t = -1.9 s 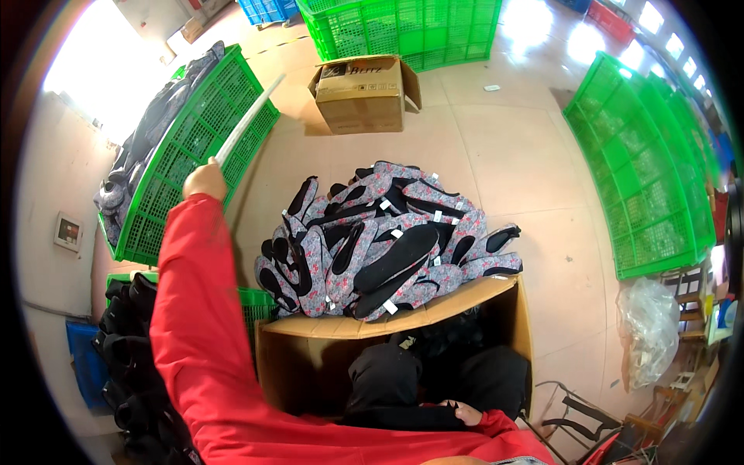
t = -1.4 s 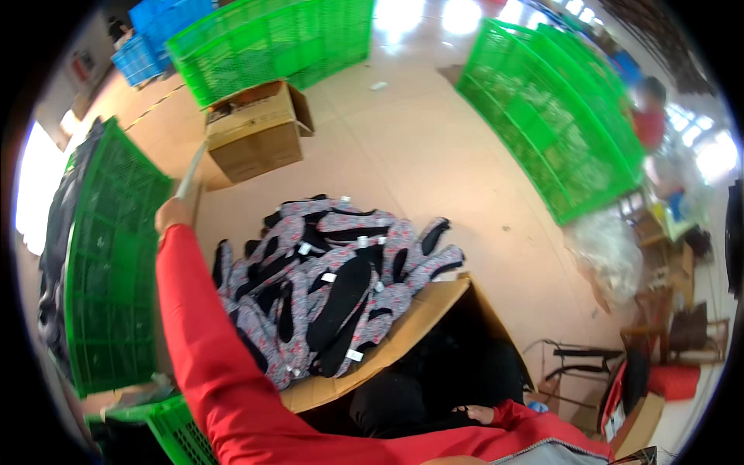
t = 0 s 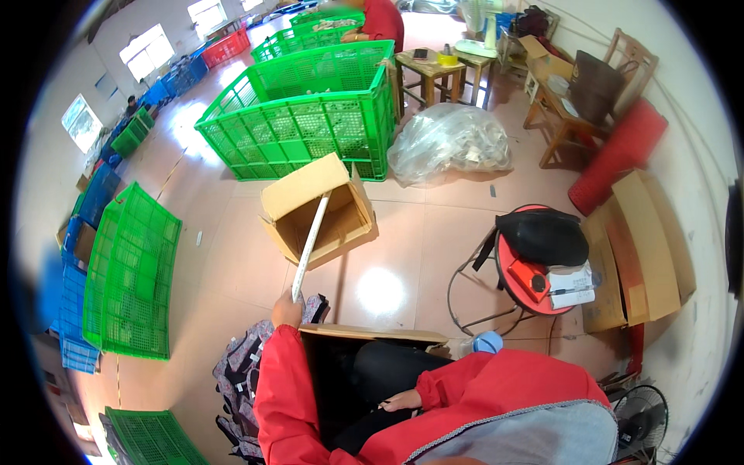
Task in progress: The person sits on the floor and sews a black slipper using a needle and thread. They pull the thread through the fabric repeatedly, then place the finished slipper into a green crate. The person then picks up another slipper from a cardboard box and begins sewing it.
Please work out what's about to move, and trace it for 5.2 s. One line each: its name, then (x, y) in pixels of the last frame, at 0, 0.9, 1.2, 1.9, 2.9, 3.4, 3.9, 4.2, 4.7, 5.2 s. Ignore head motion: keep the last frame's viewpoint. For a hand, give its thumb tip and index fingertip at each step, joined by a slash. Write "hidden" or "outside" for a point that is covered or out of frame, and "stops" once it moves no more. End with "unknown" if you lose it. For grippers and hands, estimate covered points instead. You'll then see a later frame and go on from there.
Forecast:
white plastic pipe: (309, 246) (381, 218) (400, 214) (393, 180) (428, 176) (520, 169) (460, 174) (348, 208) outside outside
small open cardboard box: (317, 213) (462, 160) (488, 145) (475, 110) (549, 132) (634, 188) (631, 330) stops
black slipper: (366, 428) (382, 421) hidden hidden hidden hidden hidden (388, 436) (406, 435) (381, 413)
left hand: (299, 298)/(295, 287) (356, 302)/(351, 283) (379, 296)/(374, 278) (383, 269)/(372, 248) (398, 265)/(395, 242) (459, 186)/(467, 168) (396, 218)/(401, 193) (295, 309)/(281, 284) unknown
right hand: (383, 415)/(378, 422) (395, 408)/(383, 415) (403, 404)/(388, 411) (406, 405)/(393, 411) (405, 391)/(387, 392) (411, 386)/(391, 387) (400, 398)/(381, 397) (421, 402)/(402, 409) (426, 401)/(411, 408) (414, 386)/(399, 395)

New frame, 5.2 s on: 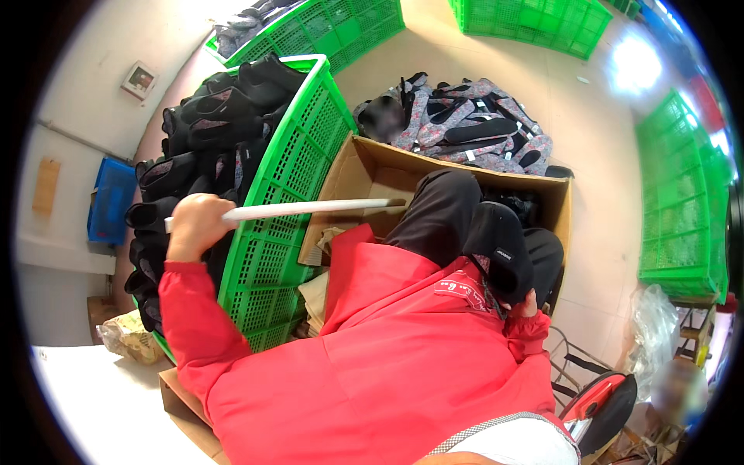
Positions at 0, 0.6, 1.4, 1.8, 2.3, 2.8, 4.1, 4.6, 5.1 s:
white plastic pipe: (291, 208) (371, 181) (391, 165) stops
black slipper: (500, 250) (556, 258) (540, 239) (508, 232) (462, 197) (444, 232) (455, 198) (431, 236) (329, 142)
left hand: (233, 226)/(228, 214) (342, 181)/(340, 174) (374, 156)/(375, 158) (397, 167)/(397, 157) (475, 242)/(466, 228) (475, 241)/(478, 248) (461, 272)/(446, 260) (418, 192)/(414, 202) (272, 165)/(283, 160)
right hand: (534, 288)/(516, 270) (562, 289)/(533, 270) (555, 266)/(526, 256) (540, 270)/(516, 260) (501, 244)/(482, 236) (500, 227)/(477, 226) (471, 228)/(461, 223) (473, 261)/(453, 260) (484, 237)/(457, 240)

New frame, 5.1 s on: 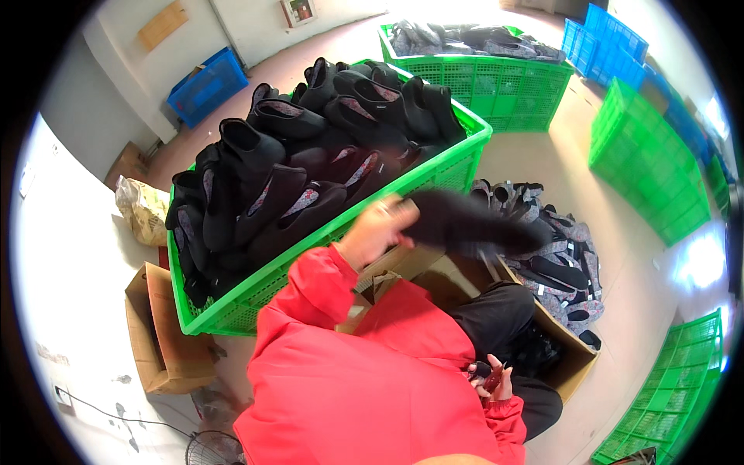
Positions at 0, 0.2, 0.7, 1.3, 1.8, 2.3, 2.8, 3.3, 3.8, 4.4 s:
black slipper: (471, 223) (349, 72) (370, 130) hidden hidden hidden hidden hidden hidden hidden
floral-lined black slipper: (551, 282) (551, 282) (551, 282) (551, 282) (548, 284) (563, 276) (504, 335) (476, 351) (494, 365) (500, 365)
small thread snips: (491, 374) (492, 378) (497, 377) (497, 377) (494, 378) (496, 376) (527, 383) (516, 381) (527, 396) (508, 379)
left hand: (412, 205)/(419, 205) (322, 109)/(332, 104) (357, 145)/(355, 142) (465, 211)/(472, 197) (526, 286)/(528, 269) (532, 269)/(531, 260) (471, 307)/(473, 309) (487, 335)/(501, 326) (508, 355)/(518, 352) (509, 352)/(514, 351)
right hand: (513, 365)/(492, 354) (514, 368)/(496, 357) (507, 370)/(493, 359) (493, 371)/(485, 361) (489, 373)/(484, 363) (490, 373)/(485, 363) (527, 372)/(530, 359) (508, 371)/(512, 361) (524, 385)/(529, 374) (517, 382)/(503, 368)

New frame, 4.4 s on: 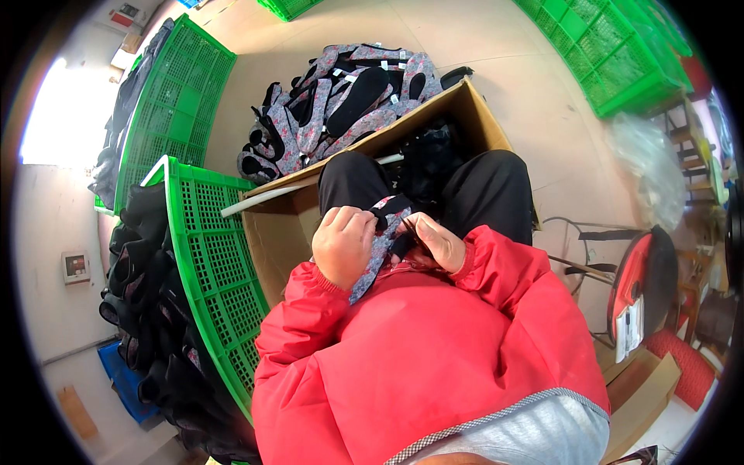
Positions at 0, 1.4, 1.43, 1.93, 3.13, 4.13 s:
small thread snips: (413, 229) (392, 229) (392, 229) (390, 229) (404, 228) (431, 187)
left hand: (372, 222)/(371, 217) (370, 226)/(365, 227) (370, 226)/(365, 227) (371, 227)/(368, 225) (366, 206)/(361, 203) (400, 213)/(397, 211)
right hand: (419, 222)/(399, 228) (398, 225)/(392, 232) (398, 224)/(393, 232) (398, 225)/(393, 233) (416, 225)/(405, 231) (421, 193)/(420, 188)

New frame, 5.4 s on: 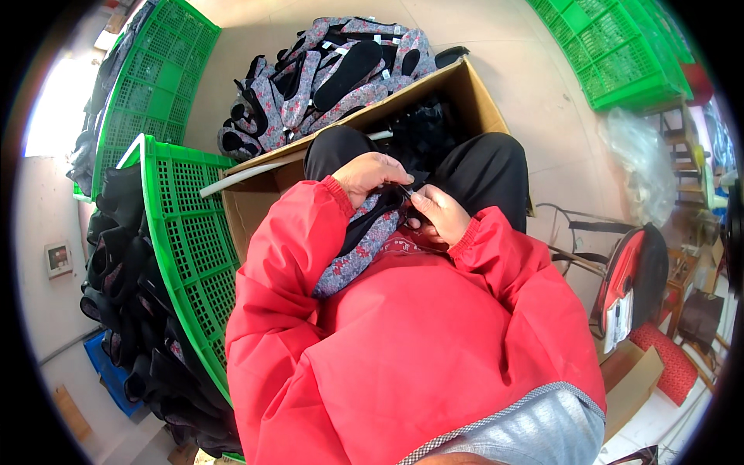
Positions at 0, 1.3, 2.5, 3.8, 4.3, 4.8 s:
floral-lined black slipper: (364, 241) (369, 235) (374, 228) (378, 225) stops
small thread snips: (410, 196) (412, 189) (404, 204) (417, 179) (417, 184) (407, 197)
left hand: (407, 178)/(404, 183) (405, 165)/(404, 173) (376, 192)/(380, 182) (378, 193)/(375, 179) (377, 200)/(371, 192) (380, 201)/(371, 195)
right hand: (415, 193)/(410, 206) (417, 189)/(412, 199) (396, 212)/(402, 200) (420, 184)/(414, 189) (416, 188)/(414, 182) (397, 206)/(403, 185)

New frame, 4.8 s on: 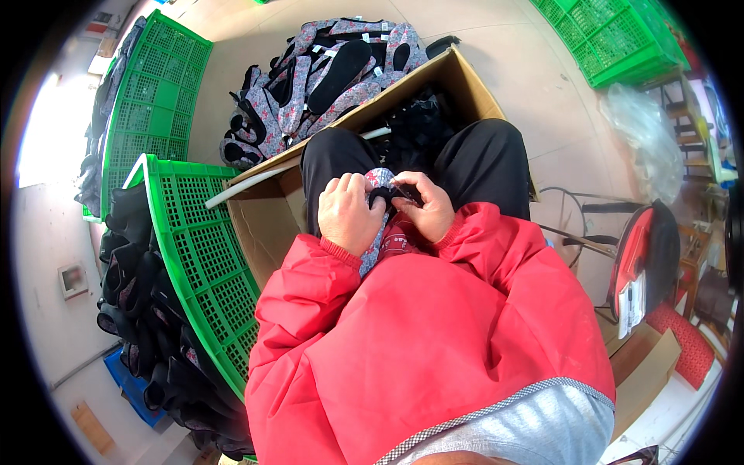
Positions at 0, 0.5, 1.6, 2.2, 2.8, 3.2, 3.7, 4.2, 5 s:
floral-lined black slipper: (380, 221) (380, 219) (390, 203) (369, 242) (394, 226) (398, 225) (363, 232) (369, 228) (356, 218)
small thread snips: (403, 192) (403, 185) (416, 132) (404, 180) (386, 174) (380, 175) (396, 173) (399, 179) (394, 195)
left hand: (376, 198)/(367, 193) (372, 193)/(368, 185) (377, 158)/(381, 124) (368, 222)/(366, 216) (365, 218)/(391, 200) (382, 234)/(389, 194) (333, 193)/(330, 181) (347, 185)/(344, 195) (324, 174)/(314, 167)
right hand: (394, 201)/(398, 180) (387, 199)/(400, 172) (404, 146)/(400, 125) (403, 212)/(382, 202) (376, 209)/(369, 209) (396, 197)/(386, 190) (385, 189)/(379, 190) (378, 205)/(389, 196) (379, 205)/(387, 204)

